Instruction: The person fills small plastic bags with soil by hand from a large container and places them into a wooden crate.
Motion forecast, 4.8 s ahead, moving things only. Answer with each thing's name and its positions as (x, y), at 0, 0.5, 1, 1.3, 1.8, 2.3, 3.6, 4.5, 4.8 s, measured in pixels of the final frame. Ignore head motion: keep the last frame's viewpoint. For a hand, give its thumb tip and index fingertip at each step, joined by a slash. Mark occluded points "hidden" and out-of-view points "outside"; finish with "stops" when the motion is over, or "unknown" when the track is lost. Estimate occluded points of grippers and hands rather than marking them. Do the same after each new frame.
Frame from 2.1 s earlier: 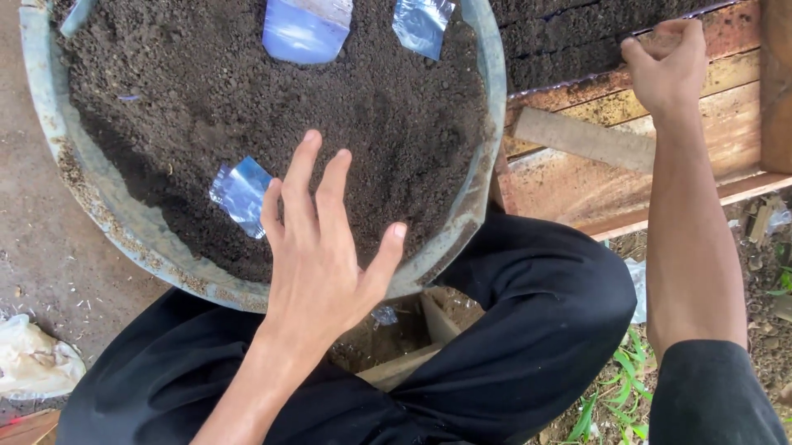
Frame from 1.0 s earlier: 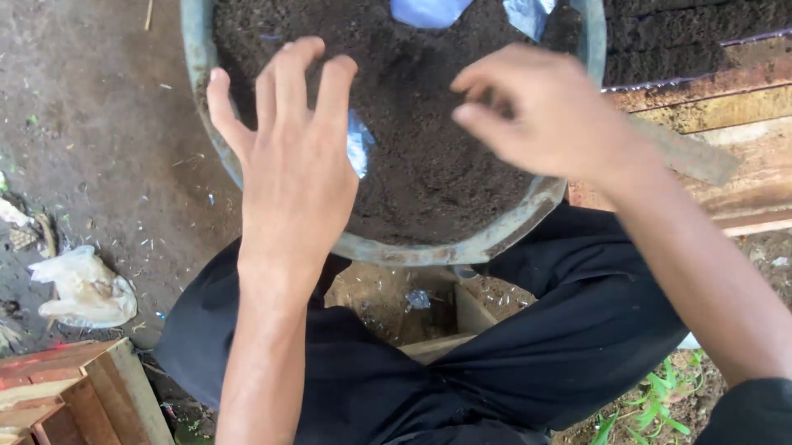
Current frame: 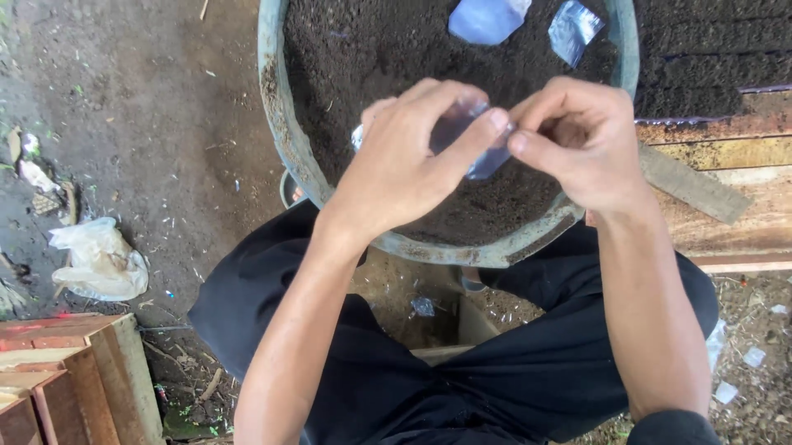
small translucent purple plastic bag: (480, 140) (515, 120) (478, 137) (477, 143) (459, 146) (472, 139) (465, 131) (495, 106) (498, 107)
left hand: (499, 121)/(496, 122) (517, 123)/(507, 121) (500, 115)/(502, 120) (489, 115)/(498, 113) (487, 116)/(485, 120) (451, 141)/(462, 114) (484, 166)/(467, 82) (485, 100)/(458, 50) (485, 102)/(459, 50)
right hand: (504, 135)/(517, 140) (582, 146)/(579, 118) (509, 174)/(510, 99) (510, 179)/(494, 89) (490, 201)/(463, 148) (553, 173)/(467, 130) (527, 98)/(484, 112) (648, 72)/(579, 69) (631, 78)/(564, 72)

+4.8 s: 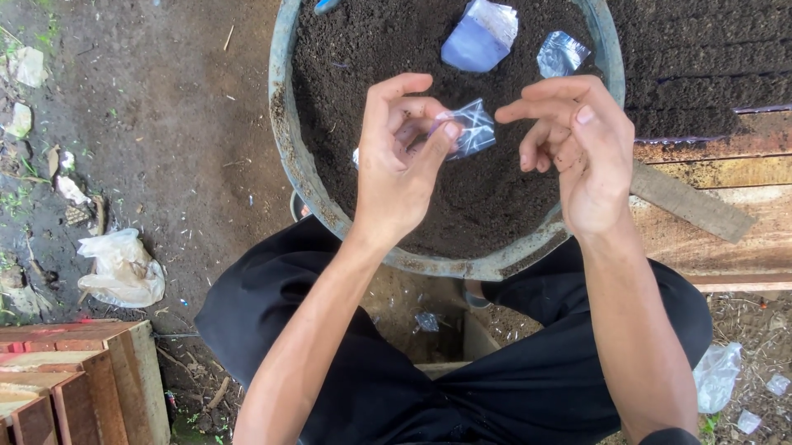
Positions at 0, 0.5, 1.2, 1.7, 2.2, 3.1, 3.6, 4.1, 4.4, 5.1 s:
small translucent purple plastic bag: (465, 131) (465, 134) (471, 140) (450, 138) (434, 152) (445, 160) (444, 153) (442, 155) (445, 159) (389, 129)
left hand: (454, 127)/(428, 83) (456, 130)/(438, 91) (467, 144)/(465, 110) (461, 133)/(463, 127) (464, 168)/(462, 111) (431, 120)/(444, 142) (437, 144)/(438, 140) (429, 140)/(436, 140) (436, 143)/(441, 144) (435, 121)/(414, 121)
right hand: (575, 106)/(526, 100) (568, 115)/(514, 95) (544, 145)/(493, 85) (492, 172)/(488, 151) (528, 160)/(450, 147) (543, 149)/(446, 152) (600, 117)/(526, 127) (543, 151)/(515, 154) (556, 170)/(491, 138) (409, 207)/(414, 157)

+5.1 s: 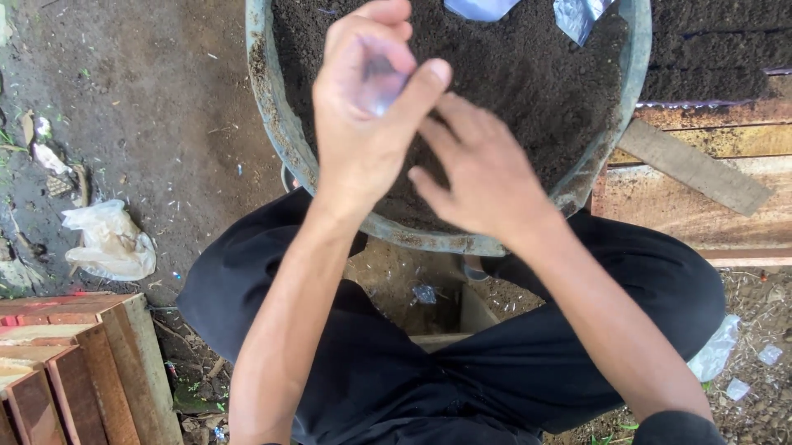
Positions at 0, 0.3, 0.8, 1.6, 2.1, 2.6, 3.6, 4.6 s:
small translucent purple plastic bag: (381, 79) (354, 75) (372, 78) (498, 170) stops
left hand: (438, 69)/(412, 70) (410, 58)/(386, 67) (431, 66)/(405, 73) (532, 177)/(517, 161) (520, 182)/(519, 169) (517, 188)/(518, 170) (510, 184)/(509, 164) (519, 184)/(509, 160)
right hand: (406, 175)/(412, 118) (402, 175)/(427, 132) (432, 111)/(441, 140) outside/(575, 60) (609, 23)/(563, 95) (601, 29)/(563, 109) (622, 41)/(582, 131) (600, 43)/(575, 123)

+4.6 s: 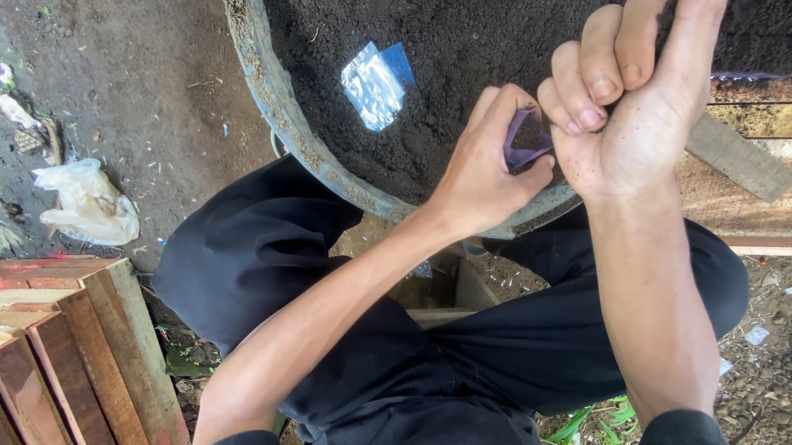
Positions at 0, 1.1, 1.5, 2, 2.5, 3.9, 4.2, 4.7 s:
small translucent purple plastic bag: (527, 141) (515, 149) (508, 144) (508, 140) (507, 136) (482, 88) (484, 87) (467, 79)
left hand: (544, 162)/(536, 133) (497, 102)/(536, 110) (486, 89)/(527, 103) (481, 88)/(523, 95) (479, 86)/(523, 88) (390, 59)/(467, 44) (388, 60)/(468, 47) (361, 42)/(454, 38)
right hand: outside/(638, 90) outside/(646, 92) outside/(619, 118) (656, 3)/(599, 98) (660, 13)/(595, 113) (459, 112)/(469, 57) (460, 109)/(469, 60) (527, 65)/(541, 35)

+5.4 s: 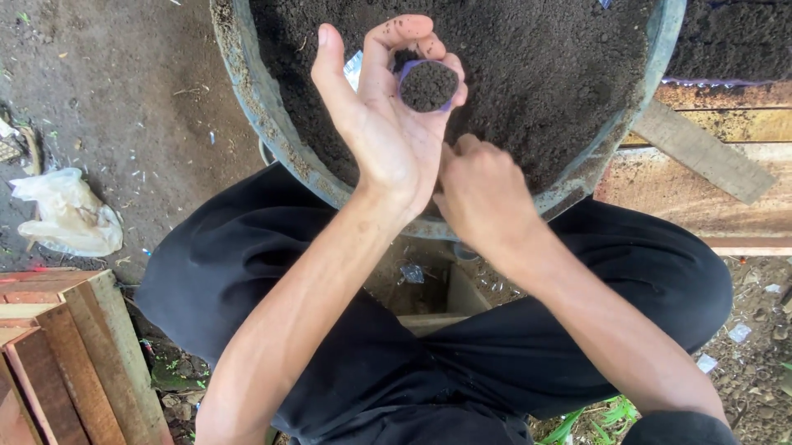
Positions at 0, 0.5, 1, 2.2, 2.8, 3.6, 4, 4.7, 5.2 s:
small translucent purple plastic bag: (428, 87) (449, 102) (504, 140) (479, 116) (508, 92) outside (790, 63) stops
small translucent purple plastic bag: hidden hidden hidden hidden hidden (386, 78) (386, 78) (386, 78) (367, 84)
left hand: (328, 34)/(422, 35) (376, 48)/(461, 56) (454, 88)/(504, 102) (407, 70)/(478, 69) (411, 77)/(482, 53) (592, 133)/(547, 43) (585, 129)/(543, 38) (504, 179)/(479, 118) (213, 68)/outside
right hand: (453, 183)/(449, 171) outside/(624, 64) outside/(630, 113) (462, 149)/(478, 88) (480, 100)/(489, 76) outside outside outside (356, 105)/(396, 107)

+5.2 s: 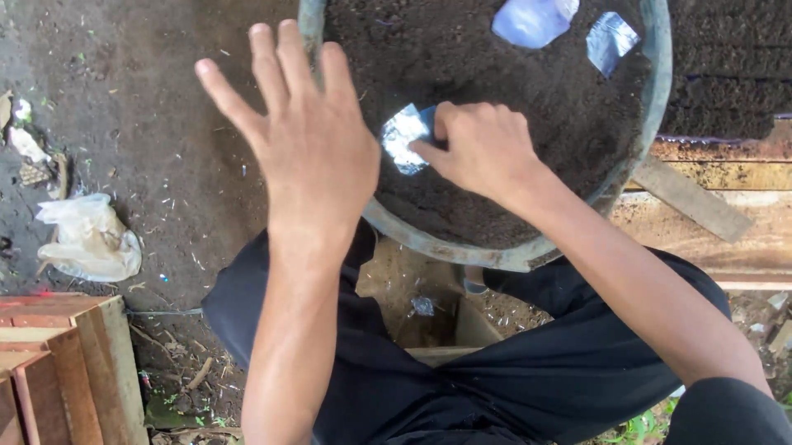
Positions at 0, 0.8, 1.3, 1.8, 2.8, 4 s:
small translucent purple plastic bag: (423, 126) (433, 134) (522, 121) (557, 135) (523, 151) (536, 119)
left hand: (329, 109)/(328, 54) (365, 91)/(358, 47) (511, 112)/(488, 68) (567, 132)/(560, 139) (544, 127)/(535, 139) (531, 135)/(531, 122)
right hand: (418, 142)/(450, 145) (442, 132)/(440, 131) (538, 123)/(532, 106) (630, 154)/(640, 106) (546, 205)/(517, 149) (470, 194)/(465, 162)

